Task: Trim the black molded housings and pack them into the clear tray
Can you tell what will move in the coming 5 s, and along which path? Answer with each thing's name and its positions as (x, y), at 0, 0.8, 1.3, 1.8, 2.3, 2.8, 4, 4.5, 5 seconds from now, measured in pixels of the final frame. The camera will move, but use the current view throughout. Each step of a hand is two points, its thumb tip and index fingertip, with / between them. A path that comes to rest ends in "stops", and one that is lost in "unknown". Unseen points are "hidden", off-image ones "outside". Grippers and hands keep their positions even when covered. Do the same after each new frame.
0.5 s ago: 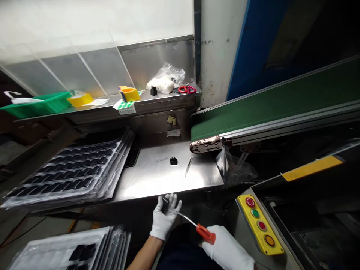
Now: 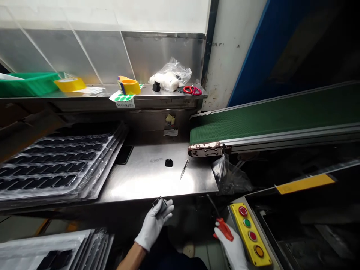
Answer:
air blow gun with orange-red handle: (223, 227) (175, 183) (175, 183) hidden hidden hidden hidden hidden hidden
black molded housing: (160, 206) (110, 169) (120, 156) (126, 149) (126, 153) (128, 150) (126, 139) (127, 143) (127, 144)
left hand: (163, 201)/(166, 201) (104, 169)/(112, 171) (113, 149)/(122, 154) (125, 145)/(130, 147) (123, 145)/(131, 148) (123, 143)/(133, 147) unknown
right hand: (217, 228)/(217, 226) (122, 192)/(136, 173) (115, 172)/(127, 150) (123, 161)/(129, 143) (126, 169)/(129, 145) (125, 162)/(133, 144) (131, 138)/(131, 139) (127, 147)/(130, 147) (130, 155)/(131, 150)

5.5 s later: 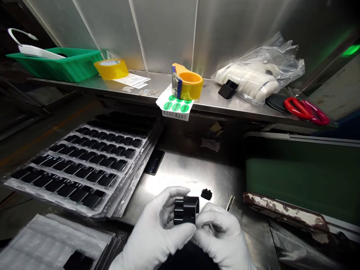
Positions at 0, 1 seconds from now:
black molded housing: (186, 211) (201, 238)
left hand: (196, 227)/(190, 193) (197, 237)/(209, 247)
right hand: (192, 238)/(193, 233) outside/(199, 204)

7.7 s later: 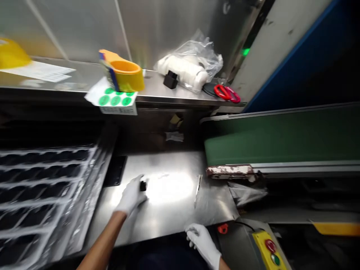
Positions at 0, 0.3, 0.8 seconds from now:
black molded housing: (143, 186) (153, 196) (147, 238)
left hand: (146, 192)/(145, 183) (164, 203)/(161, 197) (157, 265)/(145, 224)
right hand: (186, 233)/(186, 234) (170, 216)/(168, 209) outside/(152, 268)

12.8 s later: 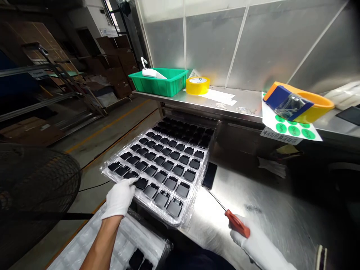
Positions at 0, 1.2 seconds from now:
air blow gun with orange-red handle: (235, 222) (233, 231)
left hand: (132, 185)/(136, 179) (174, 182)/(175, 169)
right hand: (232, 233)/(232, 233) (231, 247)/(227, 240)

